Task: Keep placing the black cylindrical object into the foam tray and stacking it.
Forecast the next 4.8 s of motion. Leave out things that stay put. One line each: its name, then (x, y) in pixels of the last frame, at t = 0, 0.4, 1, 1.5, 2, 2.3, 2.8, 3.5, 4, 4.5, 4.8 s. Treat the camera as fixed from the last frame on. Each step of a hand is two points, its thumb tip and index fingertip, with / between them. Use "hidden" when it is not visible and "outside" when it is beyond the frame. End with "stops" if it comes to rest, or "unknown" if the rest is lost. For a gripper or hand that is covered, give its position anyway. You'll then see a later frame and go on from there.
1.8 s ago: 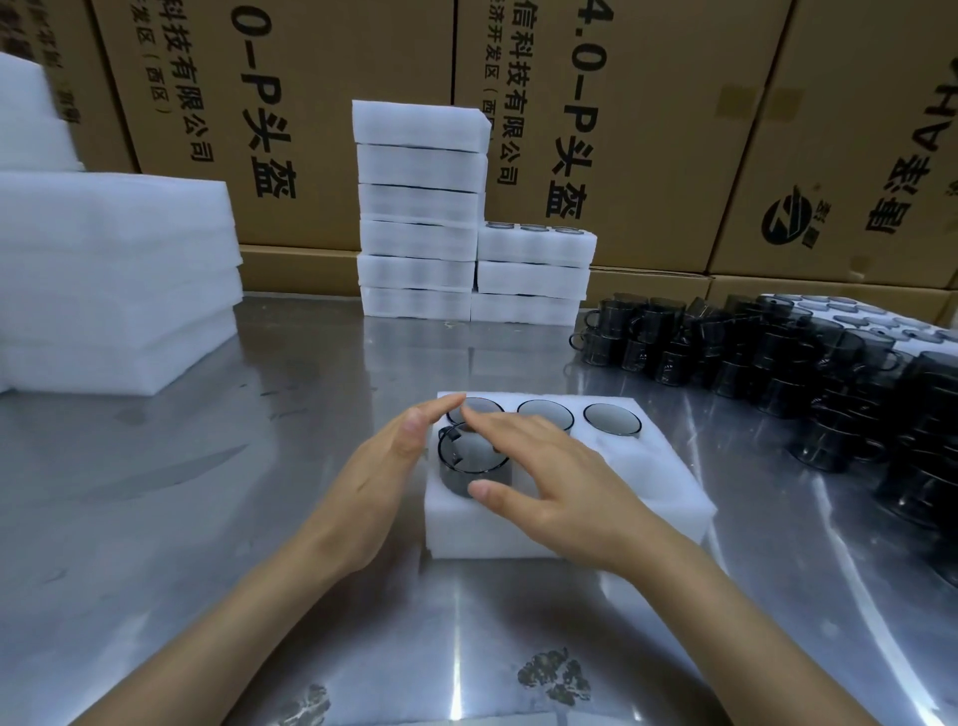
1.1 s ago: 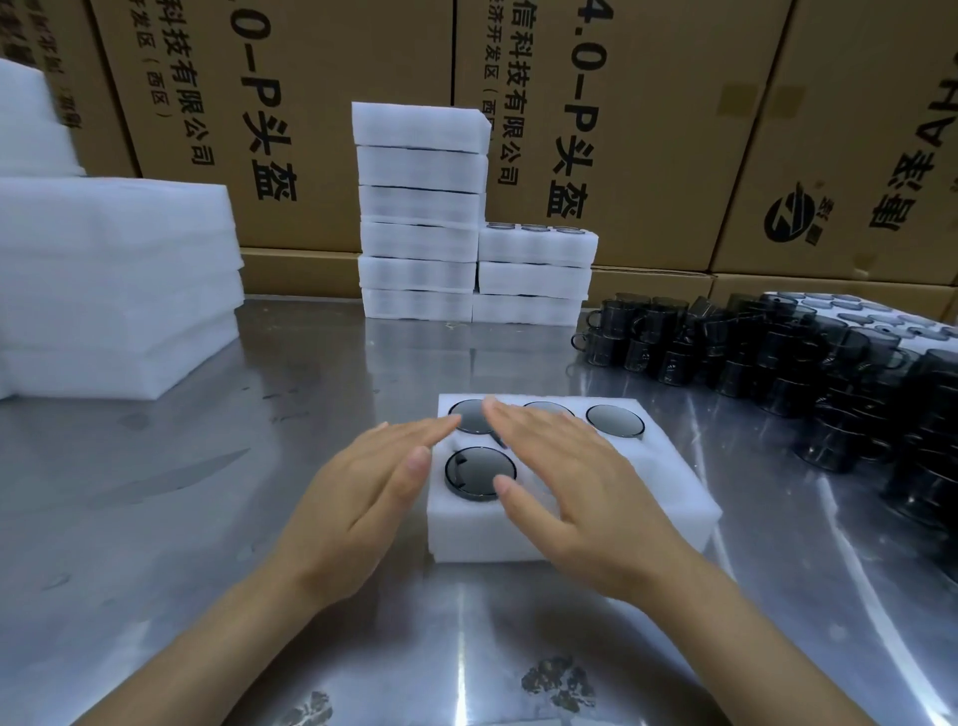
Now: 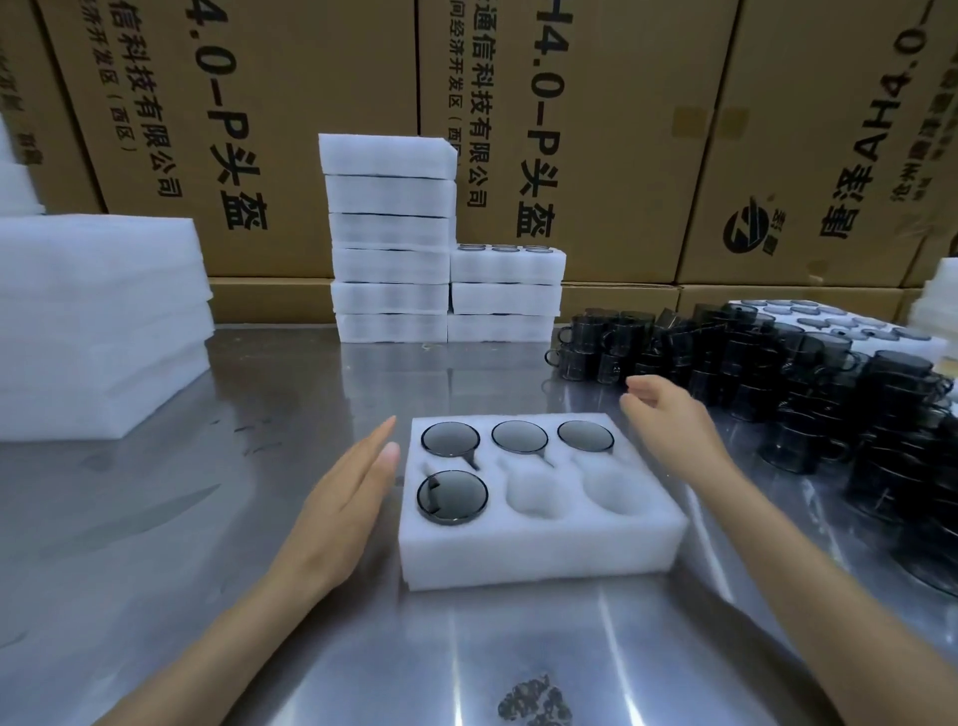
black glass cup: hidden hidden (631, 336) (626, 366) (530, 459) (531, 461) (534, 471) (535, 492) stops
black glass cup: hidden hidden hidden hidden hidden hidden hidden hidden hidden (624, 335) (594, 331)
left hand: (396, 444)/(399, 408) (433, 429)/(422, 391) (426, 430)/(417, 393) (426, 427)/(416, 398) (426, 425)/(416, 399) (427, 424)/(417, 399) (429, 422)/(417, 398) (517, 501)/(528, 512) (508, 505)/(529, 483) (411, 421)/(442, 408) (419, 428)/(447, 414)
right hand: (624, 398)/(621, 376) (626, 354)/(626, 326) (627, 338)/(638, 325) (611, 342)/(624, 361) (490, 453)/(523, 449) (483, 468)/(524, 459) (487, 481)/(518, 470) (555, 487)/(516, 455) (559, 473)/(520, 454) (582, 368)/(586, 362) (586, 346)/(596, 312)

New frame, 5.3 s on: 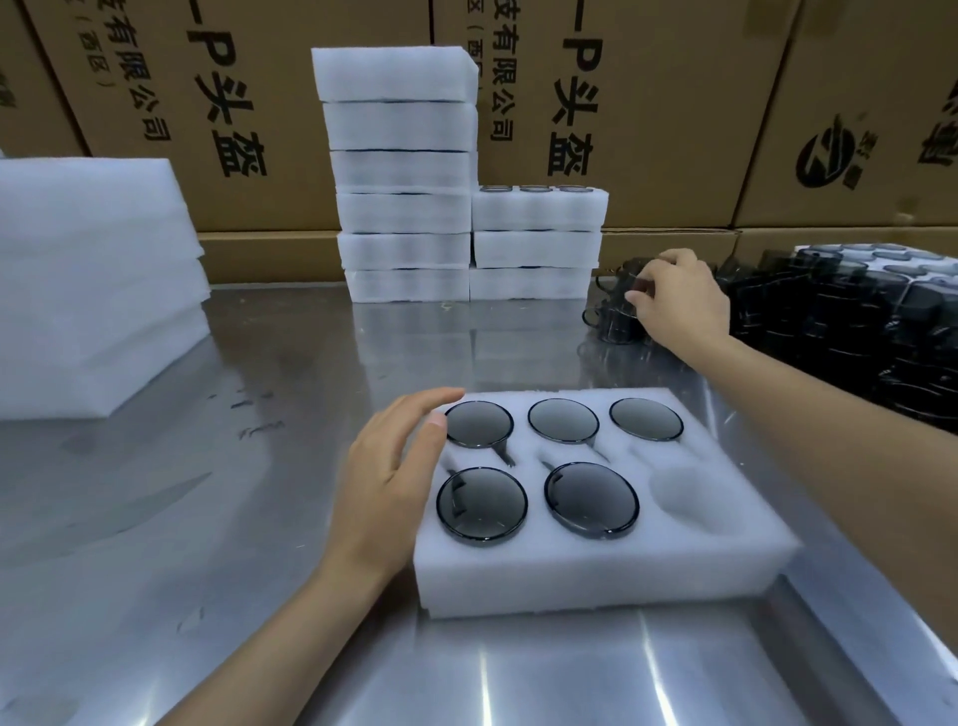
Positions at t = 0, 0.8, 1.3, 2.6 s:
black glass cup: (644, 287) (693, 457) (696, 465) (686, 489)
left hand: (434, 413)/(469, 394) (422, 416)/(457, 399) (425, 420)/(459, 401) (729, 609)/(710, 468)
right hand: (635, 289)/(645, 282) (668, 461)/(650, 392) (655, 493)/(649, 419) (715, 543)/(682, 456)

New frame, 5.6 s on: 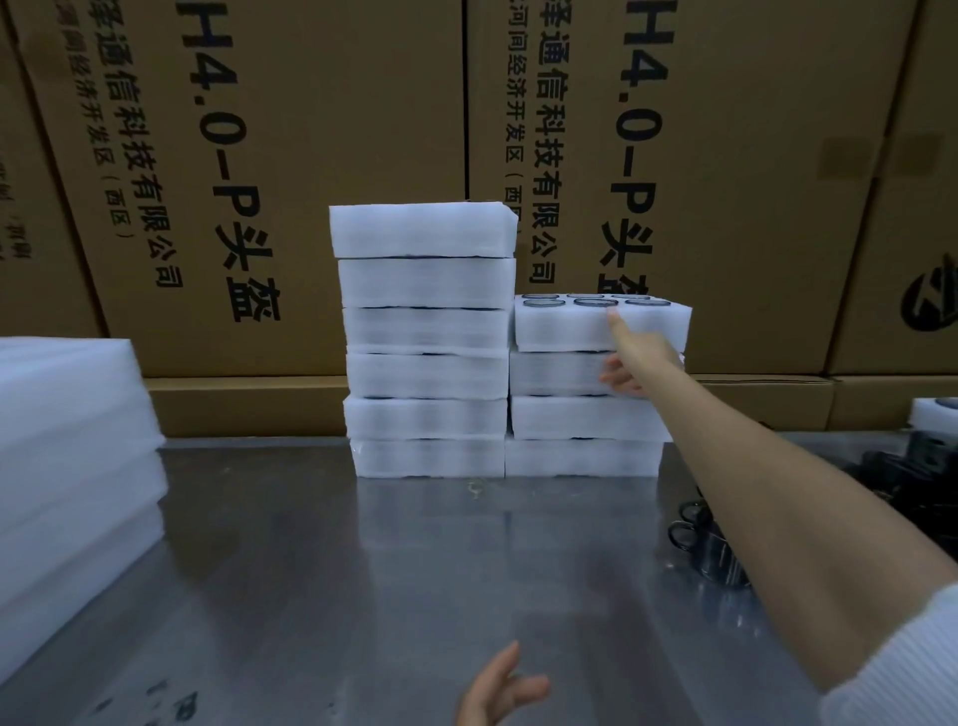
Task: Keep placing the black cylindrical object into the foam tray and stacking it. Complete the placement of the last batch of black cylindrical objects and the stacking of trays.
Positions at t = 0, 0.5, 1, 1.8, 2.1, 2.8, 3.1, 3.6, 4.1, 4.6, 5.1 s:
white foam tray: (63, 382) (63, 382) (63, 382) outside outside (240, 384) outside outside outside hidden hidden

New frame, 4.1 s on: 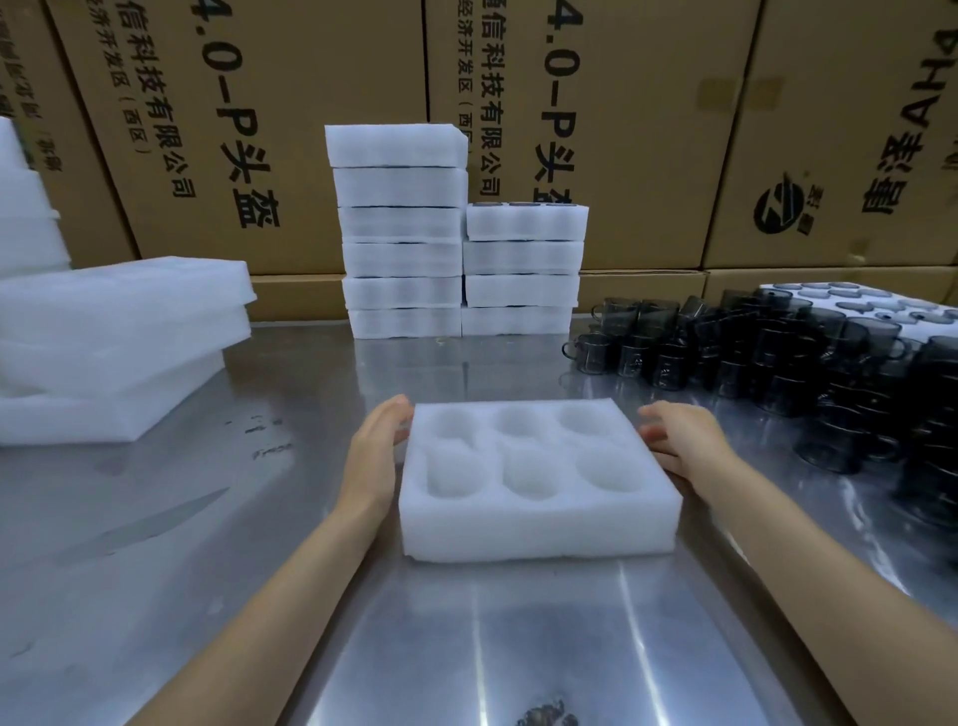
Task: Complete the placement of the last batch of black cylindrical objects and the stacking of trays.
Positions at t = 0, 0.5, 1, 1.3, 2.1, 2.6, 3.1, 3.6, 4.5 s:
black glass cup: hidden (669, 367) (667, 369) (668, 394) (665, 416) (645, 386) (462, 407) (461, 411) (467, 429)
left hand: (410, 400)/(424, 401) (423, 418)/(421, 398) (427, 418)/(437, 403) (427, 420)/(437, 404) (427, 419)/(434, 404) (427, 419)/(436, 406) (427, 416)/(444, 411) (430, 421)/(449, 410) (427, 400)/(438, 372)
right hand: (643, 412)/(636, 418) (664, 383)/(665, 381) (652, 375)/(647, 381) (665, 397)/(653, 412) (655, 356)/(671, 359) (625, 365)/(641, 344) (427, 396)/(439, 364) (427, 396)/(443, 364) (485, 381)/(474, 359)

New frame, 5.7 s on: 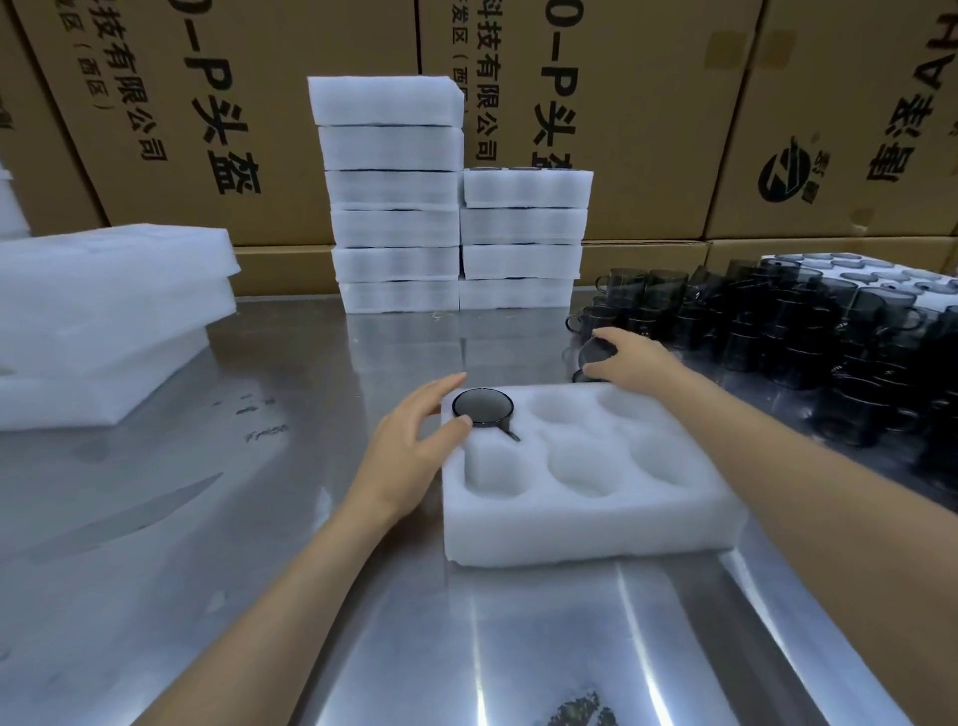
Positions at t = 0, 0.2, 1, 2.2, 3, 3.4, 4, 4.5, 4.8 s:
black glass cup: (597, 359) (609, 360) (576, 384) (563, 392) (553, 405) stops
black glass cup: hidden hidden hidden hidden (635, 289) (635, 289) (623, 285) (625, 279) (637, 309)
left hand: (465, 414)/(471, 372) (463, 413)/(473, 377) (476, 401)/(488, 361) (531, 413)/(554, 365) (541, 427)/(552, 387) (473, 395)/(463, 355) (476, 408)/(472, 371) stops
right hand: (583, 366)/(595, 328) (592, 371)/(606, 345) (574, 392)/(566, 328) (561, 405)/(553, 331) (573, 410)/(547, 377) (677, 344)/(659, 362) (625, 290)/(631, 263) (622, 279)/(632, 277) (634, 262)/(634, 306)

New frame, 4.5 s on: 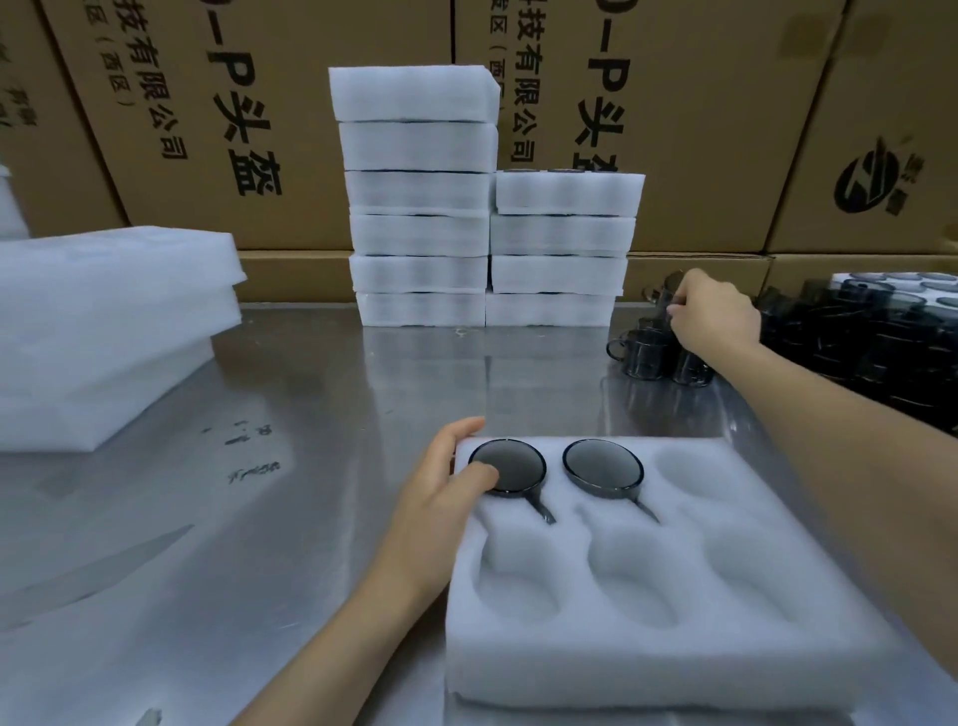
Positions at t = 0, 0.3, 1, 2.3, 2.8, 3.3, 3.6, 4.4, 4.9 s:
black glass cup: (681, 302) (704, 345) (735, 433) (712, 457) (700, 469) stops
black glass cup: hidden hidden hidden hidden hidden (798, 324) (788, 323) (747, 316) (879, 389)
left hand: (491, 473)/(497, 422) (495, 472)/(497, 421) (496, 460)/(488, 423) (727, 508)/(704, 402) (733, 540)/(698, 459) (502, 424)/(514, 384) (498, 464)/(491, 410) (494, 475)/(498, 417) (490, 459)/(491, 416)
right hand: (677, 302)/(689, 299) (702, 287)/(698, 340) (737, 450)/(740, 449) (775, 447)/(716, 386) (743, 464)/(681, 442) (768, 439)/(758, 412) (746, 353)/(751, 325) (749, 314)/(745, 313) (834, 375)/(837, 404)

